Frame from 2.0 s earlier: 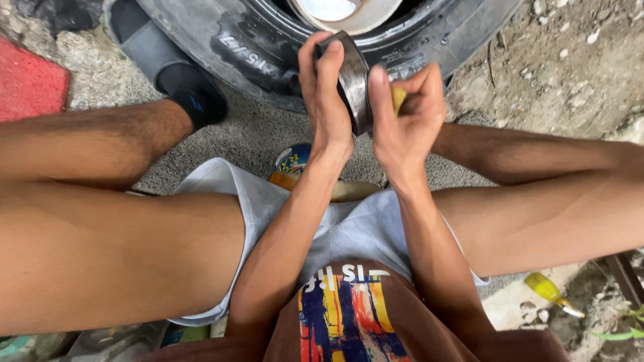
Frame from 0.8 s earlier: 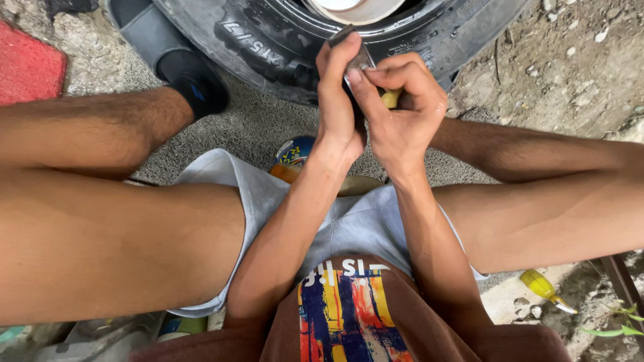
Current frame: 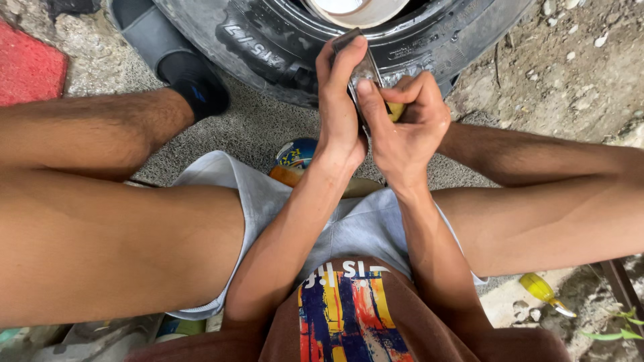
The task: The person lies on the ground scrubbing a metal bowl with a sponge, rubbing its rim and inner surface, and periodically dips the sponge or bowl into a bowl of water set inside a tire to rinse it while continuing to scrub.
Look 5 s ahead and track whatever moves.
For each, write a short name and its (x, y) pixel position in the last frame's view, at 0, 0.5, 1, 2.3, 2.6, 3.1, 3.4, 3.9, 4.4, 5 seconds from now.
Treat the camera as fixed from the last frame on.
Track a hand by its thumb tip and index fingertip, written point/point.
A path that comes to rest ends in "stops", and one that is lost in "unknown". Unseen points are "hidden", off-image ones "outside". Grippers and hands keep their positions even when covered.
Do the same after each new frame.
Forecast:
round black metal bowl with holes: (362, 76) (352, 75) (344, 65) (381, 85) (363, 80) (360, 80) (364, 84) (360, 79) (365, 65) (365, 70)
small yellow and dark gray scrubbing sponge: (394, 110) (390, 107) (437, 84) (420, 85) (393, 103) (386, 107) (371, 121) (388, 98) (413, 96) (379, 104)
left hand: (352, 44)/(351, 33) (340, 42)/(328, 31) (297, 33)/(330, 21) (371, 49)/(367, 27) (344, 48)/(352, 38) (339, 47)/(347, 35) (338, 51)/(349, 38) (328, 41)/(339, 30) (344, 32)/(352, 10) (349, 46)/(347, 29)
right hand: (368, 86)/(395, 105) (351, 98)/(386, 72) (417, 74)/(428, 64) (392, 74)/(390, 77) (363, 83)/(373, 101) (369, 80)/(379, 107) (382, 85)/(392, 115) (407, 64)/(400, 96) (401, 94)/(414, 77) (359, 94)/(374, 110)

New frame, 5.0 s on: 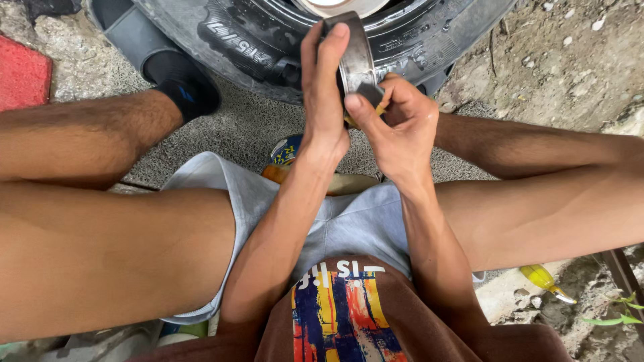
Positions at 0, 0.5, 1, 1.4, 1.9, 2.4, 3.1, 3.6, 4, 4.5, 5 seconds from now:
round black metal bowl with holes: (354, 64) (363, 75) (336, 69) (364, 67) (358, 69) (360, 77) (358, 68) (343, 67) (353, 68) (362, 69) (352, 67)
small yellow and dark gray scrubbing sponge: (368, 100) (373, 93) (365, 110) (385, 80) (374, 102) (364, 100) (451, 69) (389, 112) (399, 107) (384, 91) (371, 102)
left hand: (336, 40)/(335, 22) (343, 43)/(345, 32) (303, 35)/(341, 34) (356, 44)/(343, 22) (368, 51)/(353, 23) (360, 48)/(352, 25) (338, 47)/(344, 2) (314, 27)/(334, 3) (332, 30)/(337, 5) (349, 37)/(347, 8) (347, 47)/(332, 18)
right hand: (347, 90)/(363, 105) (378, 62)/(380, 102) (347, 100)/(356, 94) (408, 51)/(389, 92) (377, 70)/(395, 112) (365, 79)/(371, 104) (465, 58)/(464, 50) (386, 110)/(399, 86) (384, 109)/(403, 72) (373, 81)/(389, 112) (358, 93)/(359, 107)

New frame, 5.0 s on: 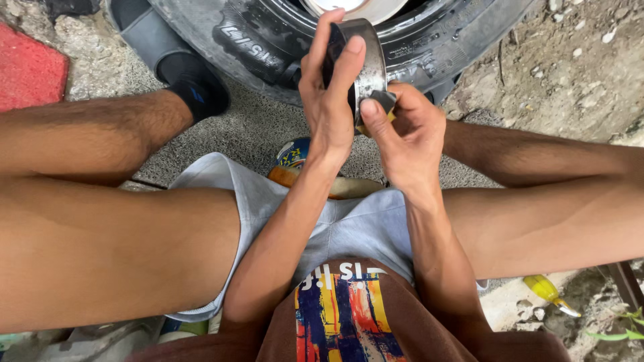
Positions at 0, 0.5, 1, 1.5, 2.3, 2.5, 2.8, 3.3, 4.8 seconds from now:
round black metal bowl with holes: (362, 72) (365, 80) (361, 72) (358, 80) (364, 75) (342, 68) (368, 79) (381, 112) (369, 90)
small yellow and dark gray scrubbing sponge: (380, 108) (375, 110) (373, 106) (379, 90) (379, 104) (419, 97) (485, 85) (485, 86) (333, 112)
left hand: (358, 53)/(344, 25) (370, 60)/(350, 25) (349, 53)/(341, 25) (338, 52)/(342, 27) (352, 60)/(347, 24) (296, 41)/(328, 3) (283, 59)/(383, 13) (290, 84)/(421, 30) (310, 78)/(373, 17)
right hand: (367, 98)/(368, 112) (386, 77)/(382, 113) (367, 82)/(370, 109) (361, 82)/(357, 94) (380, 81)/(392, 126) (365, 122)/(365, 117) (495, 77)/(511, 59) (498, 82)/(513, 78) (342, 80)/(349, 83)

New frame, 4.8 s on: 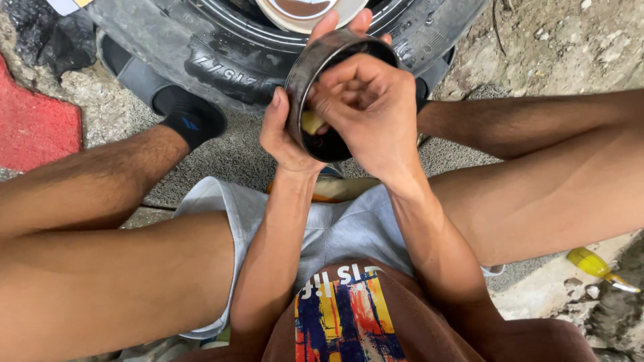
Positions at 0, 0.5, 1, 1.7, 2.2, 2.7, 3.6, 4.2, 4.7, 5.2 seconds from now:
round black metal bowl with holes: (340, 95) (339, 99) (344, 101) (329, 100) (330, 97) (327, 95) (307, 90) (300, 94) (320, 88) (311, 88)
small yellow and dark gray scrubbing sponge: (312, 121) (304, 140) (310, 111) (365, 97) (409, 85) (413, 62) (313, 131) (314, 138) hidden hidden
left hand: (275, 95)/(335, 21) (264, 86)/(332, 30) (271, 85)/(341, 30) (261, 65)/(336, 29) (243, 67)/(324, 8) (261, 94)/(315, 16) (267, 102)/(289, 20) (243, 108)/(275, 26) (311, 121)/(303, 38) (269, 85)/(288, 26)
right hand: (314, 88)/(322, 90) (297, 113)/(307, 117) (314, 79)/(321, 81) (339, 141)/(353, 138) (412, 70)/(436, 68) (403, 84)/(427, 37) (339, 161)/(314, 128) (336, 158)/(319, 129) (349, 156)/(335, 86) (296, 157)/(308, 152)

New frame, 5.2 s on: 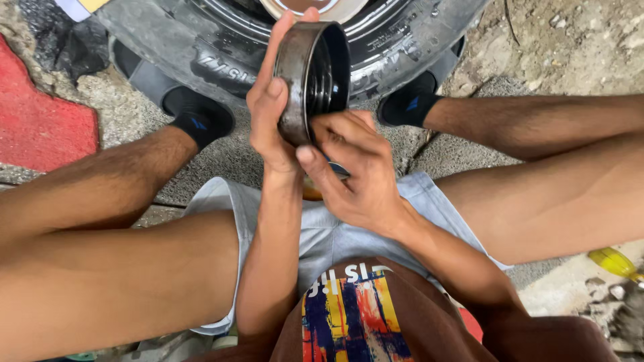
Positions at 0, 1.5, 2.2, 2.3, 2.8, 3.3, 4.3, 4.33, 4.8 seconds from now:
round black metal bowl with holes: (314, 84) (300, 82) (298, 83) (294, 81) (320, 85) (338, 95) (334, 95) stops
small yellow and dark gray scrubbing sponge: hidden hidden hidden hidden hidden (317, 68) (329, 101) (329, 102) (334, 116)
left hand: (271, 83)/(290, 23) (241, 78)/(268, 35) (228, 76)/(258, 24) (234, 97)/(242, 34) (239, 65)/(315, 39) (269, 92)/(339, 36) (262, 84)/(336, 35) (263, 84)/(336, 32) (254, 90)/(345, 26)
right hand: (300, 154)/(312, 148) (312, 140)/(319, 125) (301, 145)/(308, 132) (283, 144)/(296, 134) (354, 159)/(358, 139) (338, 101)/(318, 78) (358, 137)/(340, 118) (356, 139)/(335, 120) (377, 147)/(347, 122)

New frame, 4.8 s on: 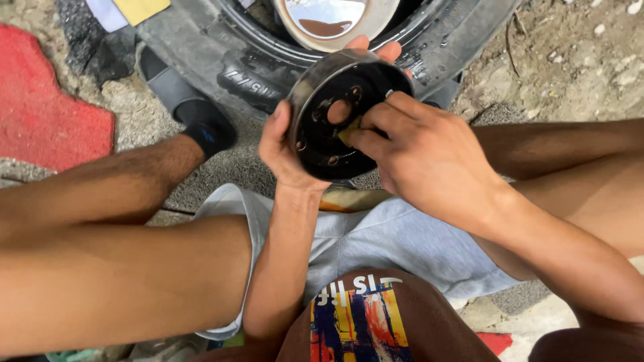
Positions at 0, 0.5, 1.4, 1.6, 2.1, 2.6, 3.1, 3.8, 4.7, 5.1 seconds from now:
round black metal bowl with holes: (349, 115) (355, 114) (357, 108) (350, 108) (351, 112) (357, 112) (364, 115) (389, 136) (393, 142) (386, 139)
small yellow and dark gray scrubbing sponge: (349, 132) (363, 116) (337, 126) (329, 115) (341, 131) (344, 125) (343, 122) (359, 142) (367, 141) (351, 143)
left hand: (280, 103)/(365, 52) (279, 101)/(369, 45) (294, 90)/(342, 50) (288, 90)/(334, 51) (295, 93)/(334, 63) (301, 88)/(346, 58) (302, 116)/(351, 59) (317, 110)/(385, 74) (327, 113)/(389, 78) (320, 127)/(379, 80)
right hand: (388, 163)/(361, 138) (367, 153)/(381, 124) (338, 130)/(367, 35) (334, 119)/(359, 41) (348, 137)/(363, 49) (340, 123)/(376, 41) (415, 51)/(417, 5) (416, 79)/(399, 79) (373, 132)/(361, 120) (379, 113)/(368, 105)

